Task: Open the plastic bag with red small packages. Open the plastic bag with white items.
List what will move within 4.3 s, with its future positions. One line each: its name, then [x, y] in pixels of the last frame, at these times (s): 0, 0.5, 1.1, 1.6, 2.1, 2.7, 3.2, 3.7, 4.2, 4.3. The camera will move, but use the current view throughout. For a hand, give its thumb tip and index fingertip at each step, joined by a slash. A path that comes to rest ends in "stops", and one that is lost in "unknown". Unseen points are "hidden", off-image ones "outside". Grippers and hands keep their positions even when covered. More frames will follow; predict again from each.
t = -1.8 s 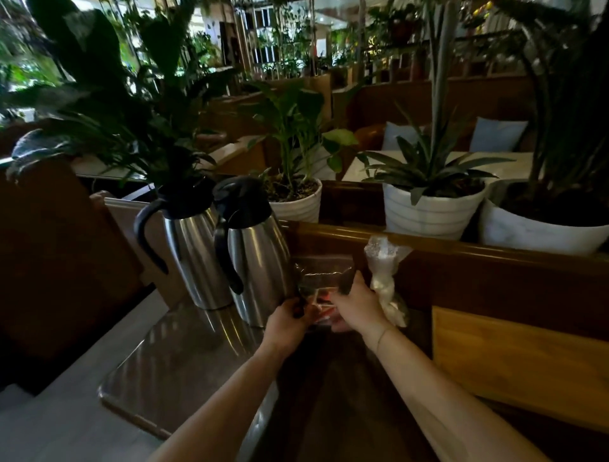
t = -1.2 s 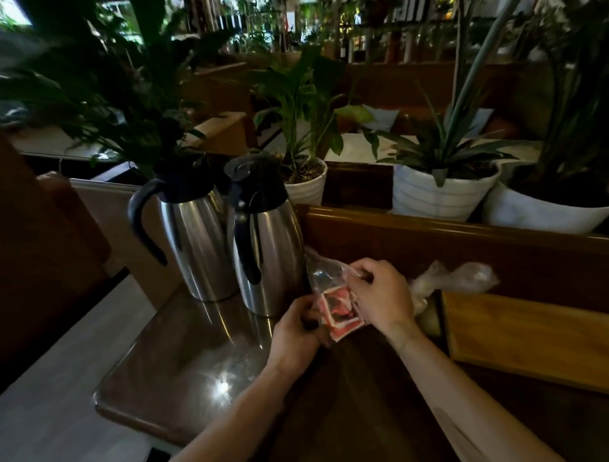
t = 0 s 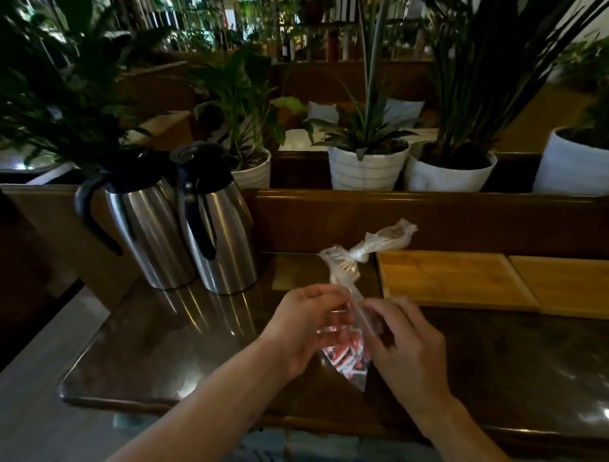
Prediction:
small clear zip bag: [348, 338] [349, 334] [348, 337] [346, 340] [345, 316] [319, 276] [285, 254] [311, 260] stops
large thin clear plastic bag: [362, 252] [362, 252] [362, 252] [362, 252] [362, 252] [362, 252] [362, 252] [362, 252] [371, 237] [377, 237]
bunch of small red packets: [346, 352] [342, 352] [344, 353] [338, 353] [337, 338] [312, 305] [283, 277] [288, 278] stops
left hand: [346, 295]/[352, 295] [348, 306]/[348, 313] [357, 304]/[358, 309] [352, 294]/[354, 302] [316, 263]/[310, 273] [286, 227]/[286, 240] [258, 219]/[254, 228] [351, 299]/[349, 290] [378, 296]/[357, 255] [380, 293]/[358, 250]
right hand: [355, 317]/[363, 303] [359, 313]/[351, 310] [353, 296]/[356, 306] [352, 285]/[350, 304] [382, 277]/[390, 287] [354, 241]/[353, 249] [307, 226]/[306, 236] [384, 259]/[382, 274] [373, 243]/[377, 229] [376, 241]/[377, 232]

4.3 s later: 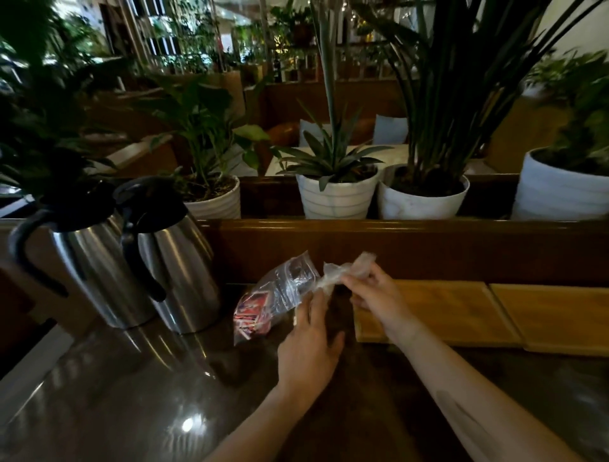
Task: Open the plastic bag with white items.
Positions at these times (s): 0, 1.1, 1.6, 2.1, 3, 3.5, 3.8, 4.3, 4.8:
large thin clear plastic bag: [332, 277] [353, 366] [344, 373] [342, 378] [355, 387] [377, 372] [364, 388] [379, 340] [377, 303]
bunch of white and tan packets: hidden [348, 411] [339, 411] [343, 415] [360, 416] [387, 386] [368, 405] [346, 387] [353, 377]
left hand: [346, 334]/[322, 286] [354, 366]/[346, 365] [349, 357]/[345, 337] [339, 360]/[330, 353] [352, 361]/[341, 354] [346, 355]/[341, 353] [354, 352]/[346, 347] [348, 340]/[354, 325] [371, 326]/[371, 292]
right hand: [340, 276]/[342, 266] [355, 383]/[350, 343] [344, 375]/[345, 358] [347, 376]/[346, 365] [353, 381]/[353, 366] [384, 362]/[380, 348] [367, 370]/[365, 356] [426, 318]/[414, 314] [396, 257]/[413, 222]

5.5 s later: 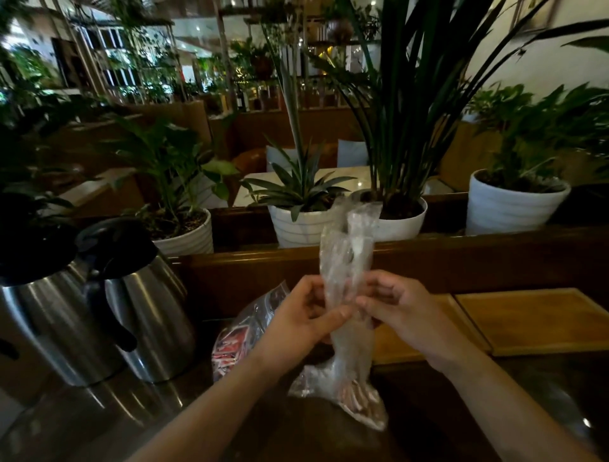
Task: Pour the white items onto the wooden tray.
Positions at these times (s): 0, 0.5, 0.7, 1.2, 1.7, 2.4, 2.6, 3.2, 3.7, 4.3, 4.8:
large thin clear plastic bag: [347, 319] [341, 316] [345, 312] [351, 297] [362, 296] [368, 314] [371, 331] [409, 324] [444, 315] [489, 301] [497, 299]
bunch of white and tan packets: [358, 400] [348, 399] [349, 399] [361, 381] [385, 373] [386, 381] [390, 385] [387, 381] [388, 371] [416, 359] [422, 357]
left hand: [349, 310]/[342, 289] [309, 288]/[311, 275] [312, 279]/[316, 273] [281, 277]/[282, 265] [291, 284]/[293, 281] [313, 306]/[311, 304] [330, 307]/[329, 298] [351, 380]/[347, 344] [335, 361]/[339, 355] [397, 351]/[394, 339] [445, 376]/[425, 354]
right hand: [354, 299]/[344, 284] [394, 293]/[384, 294] [379, 288]/[381, 289] [414, 276]/[396, 262] [428, 281]/[422, 282] [446, 251]/[468, 208] [348, 261]/[360, 219] [360, 221]/[362, 222] [475, 195]/[475, 200] [562, 200]/[555, 205] [568, 218]/[554, 224]

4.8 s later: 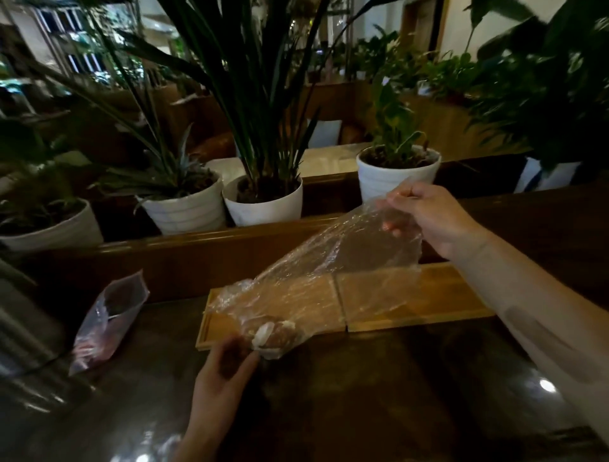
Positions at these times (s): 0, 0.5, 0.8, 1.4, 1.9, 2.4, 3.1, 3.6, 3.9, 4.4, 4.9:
large thin clear plastic bag: [325, 278] [328, 264] [330, 250] [325, 223] [326, 214] [339, 203] [341, 184] [341, 180] [369, 193] [470, 332] [528, 354]
bunch of white and tan packets: [275, 336] [267, 317] [263, 274] [274, 233] [343, 272] [376, 273] [392, 276] [394, 289] stops
left hand: [258, 355]/[249, 335] [248, 291]/[253, 283] [267, 234]/[270, 227] [294, 171]/[298, 173] [312, 153]/[316, 156] [330, 135]/[331, 136] [320, 112]/[320, 114] [303, 113]/[304, 113] [294, 149]/[300, 149] [369, 288]/[376, 292] [455, 331]/[455, 331]
right hand: [386, 195]/[380, 201] [410, 191]/[404, 195] [424, 209]/[421, 209] [427, 225]/[425, 223] [428, 237]/[425, 234] [442, 233]/[440, 234] [454, 211]/[451, 207] [465, 195]/[459, 194] [476, 202]/[479, 192] [605, 324]/outside outside

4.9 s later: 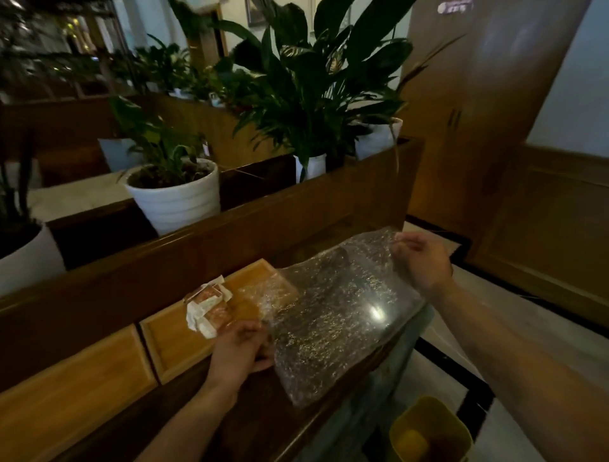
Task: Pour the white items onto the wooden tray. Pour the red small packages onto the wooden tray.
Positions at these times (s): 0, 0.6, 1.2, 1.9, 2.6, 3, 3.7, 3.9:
large thin clear plastic bag: [338, 310] [341, 285] [340, 291] [338, 271] stops
left hand: [262, 329]/[263, 328] [308, 286]/[308, 294] [305, 290]/[307, 300] [292, 346]/[296, 338] outside unknown
right hand: [395, 247]/[394, 238] [394, 216]/[391, 211] [392, 227]/[391, 216] [362, 314]/[351, 311] outside outside outside outside

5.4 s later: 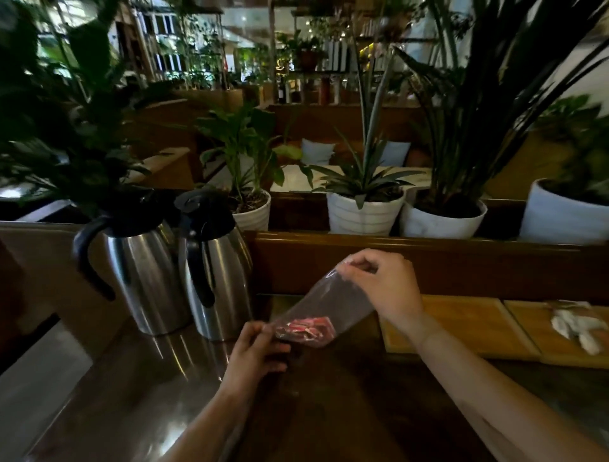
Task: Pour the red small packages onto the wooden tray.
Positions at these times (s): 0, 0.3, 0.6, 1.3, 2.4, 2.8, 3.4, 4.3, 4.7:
small clear zip bag: [325, 310] [352, 304] [384, 304] [406, 296] [416, 277] [429, 270] [422, 260] [420, 256] [437, 268]
bunch of small red packets: [308, 331] [349, 328] [375, 326] [378, 313] [421, 295] [459, 299] [470, 315] [469, 325] [469, 325]
left hand: [270, 328]/[275, 332] [318, 354]/[304, 325] [351, 347]/[351, 333] [357, 303]/[364, 302] [389, 249]/[392, 252] [412, 233]/[413, 232] [411, 219]/[410, 221] [436, 213]/[436, 218] [418, 222]/[427, 224]
right hand: [337, 266]/[337, 266] [362, 252]/[362, 253] [391, 244]/[391, 245] [459, 266]/[451, 264] [468, 286]/[467, 284] [481, 287]/[480, 285] [477, 280]/[474, 278] [450, 288]/[456, 273] [487, 286]/[475, 288]

